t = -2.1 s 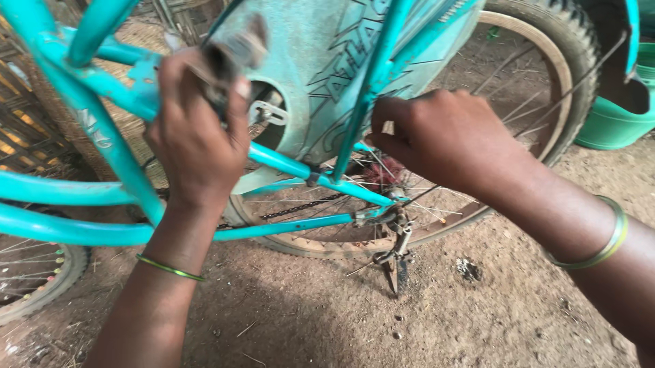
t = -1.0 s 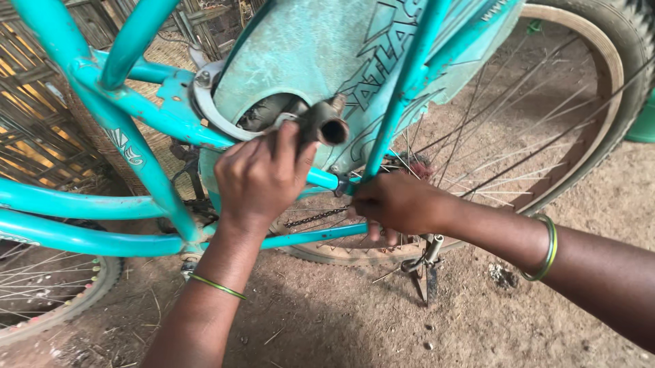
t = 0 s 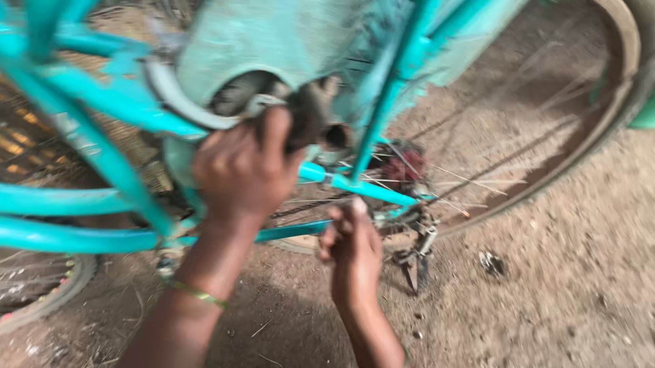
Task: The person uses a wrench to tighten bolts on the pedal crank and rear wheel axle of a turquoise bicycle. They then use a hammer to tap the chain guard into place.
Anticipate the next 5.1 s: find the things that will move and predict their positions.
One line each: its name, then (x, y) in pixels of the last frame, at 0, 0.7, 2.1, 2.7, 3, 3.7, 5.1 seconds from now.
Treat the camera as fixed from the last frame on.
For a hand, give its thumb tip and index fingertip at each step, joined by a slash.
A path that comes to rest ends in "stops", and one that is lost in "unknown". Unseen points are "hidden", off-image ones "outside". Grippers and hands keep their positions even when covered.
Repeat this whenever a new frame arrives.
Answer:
rusty socket wrench with black handle: (307, 114) (413, 239) (387, 229) (385, 228) (383, 227) (383, 227) (428, 236)
left hand: (306, 131)/(279, 116) (387, 229)/(385, 220) (375, 234)/(372, 219) (372, 234)/(372, 218) (375, 230)/(372, 215) (378, 230)/(368, 218) (424, 250)/(414, 264)
right hand: (371, 204)/(344, 215) (437, 217)/(411, 223) (460, 225)/(464, 219) (424, 214)/(438, 214) (420, 213)/(436, 209) (435, 217)/(453, 215) (482, 243)/(470, 236)

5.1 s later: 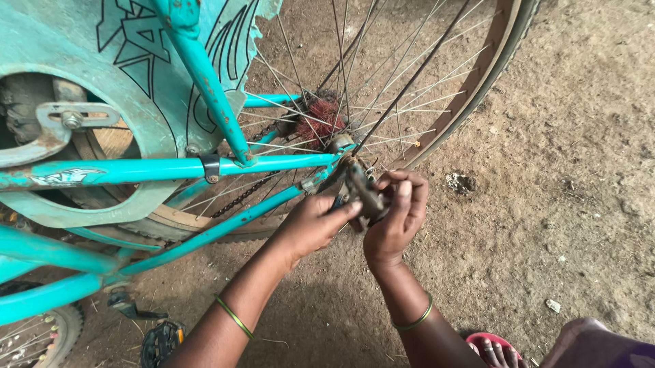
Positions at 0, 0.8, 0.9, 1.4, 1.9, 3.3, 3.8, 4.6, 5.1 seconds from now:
rusty socket wrench with black handle: (356, 192) (346, 186) (347, 187) (347, 194) (350, 191) (349, 190) (349, 185) (378, 179) (398, 200)
left hand: (359, 207)/(357, 224) (348, 206)/(324, 162) (351, 213)/(330, 160) (325, 208)/(340, 161) (325, 210)/(345, 162) (336, 212)/(316, 234) (353, 167)/(339, 152) (307, 149)/(300, 133) (251, 147)/(242, 131)
right hand: (405, 184)/(395, 179) (384, 155)/(376, 158) (383, 155)/(374, 154) (364, 164)/(356, 168) (369, 165)/(359, 174) (381, 161)/(365, 172) (341, 185)/(353, 166) (412, 160)/(395, 152) (462, 178)/(430, 170)

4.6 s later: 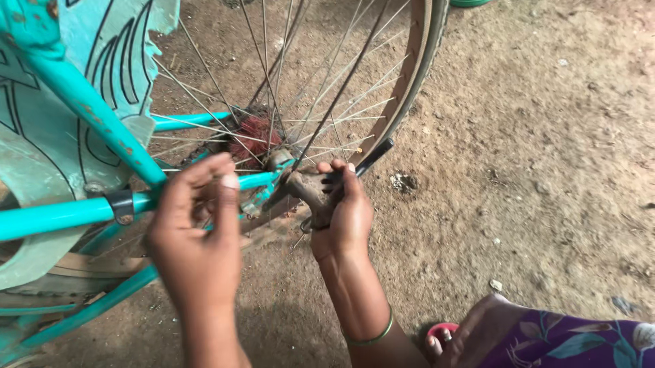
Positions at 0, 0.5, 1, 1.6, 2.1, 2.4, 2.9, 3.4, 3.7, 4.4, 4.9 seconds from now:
rusty socket wrench with black handle: (323, 193) (340, 216) (316, 198) (309, 194) (335, 195) (320, 194) (325, 187) (317, 203) (333, 200) (314, 200) (318, 195)
left hand: (235, 174)/(226, 158) (162, 182)/(149, 166) (198, 169)/(185, 149) (219, 158)/(211, 139) (231, 170)/(224, 151) (246, 166)/(234, 145) (298, 155)/(273, 129) (219, 160)/(222, 145) (175, 163)/(185, 148) (222, 157)/(227, 147) (236, 158)/(238, 147)
right hand: (354, 170)/(336, 163) (399, 186)/(367, 181) (338, 165)/(320, 169) (334, 174)/(317, 175) (365, 165)/(349, 165) (352, 168)/(339, 166) (347, 149)/(325, 162) (356, 166)/(339, 172) (382, 168)/(360, 175) (346, 155)/(330, 160) (361, 145)/(350, 162)

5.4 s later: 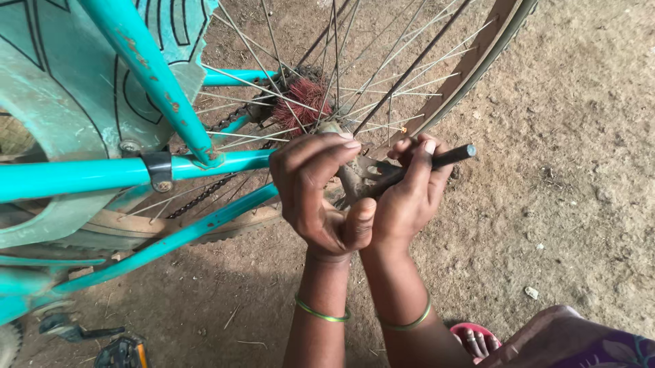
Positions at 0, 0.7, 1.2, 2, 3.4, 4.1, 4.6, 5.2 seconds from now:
rusty socket wrench with black handle: (372, 180) (381, 173) (382, 195) (354, 202) (348, 264) (378, 218) (374, 194) (370, 181)
left hand: (376, 202)/(352, 148) (372, 199)/(368, 171) (365, 160)/(368, 171) (375, 137)/(380, 116) (381, 231)/(354, 201) (404, 240)/(384, 189) (343, 226)/(309, 197) (371, 223)/(349, 235)
right hand: (430, 147)/(421, 143) (463, 117)/(448, 119) (463, 143)/(444, 171) (359, 211)/(334, 232) (332, 241)/(299, 279) (421, 202)/(409, 230) (496, 119)/(485, 167) (476, 123)/(454, 155)

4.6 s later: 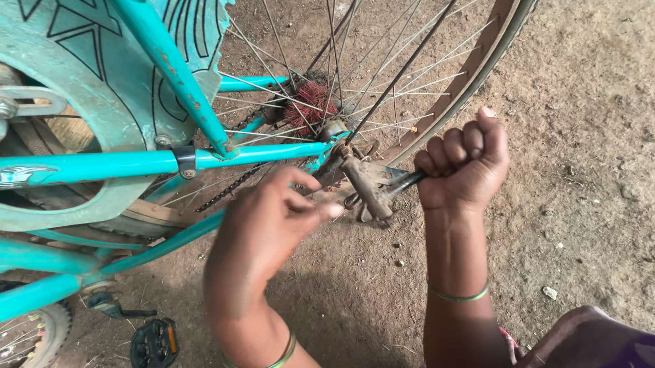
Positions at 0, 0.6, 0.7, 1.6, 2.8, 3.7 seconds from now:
rusty socket wrench with black handle: (376, 186) (372, 174) (372, 175) (361, 181) (350, 205) (331, 193)
left hand: (343, 214)/(313, 189) (372, 212)/(352, 225) (369, 211)/(351, 225) (354, 199)/(344, 213) (307, 191)/(311, 186) (312, 213)/(321, 214)
right hand: (489, 112)/(481, 157) (473, 116)/(453, 148) (463, 122)/(442, 148) (382, 183)/(380, 188) (309, 205)/(309, 224) (301, 246)/(299, 247)

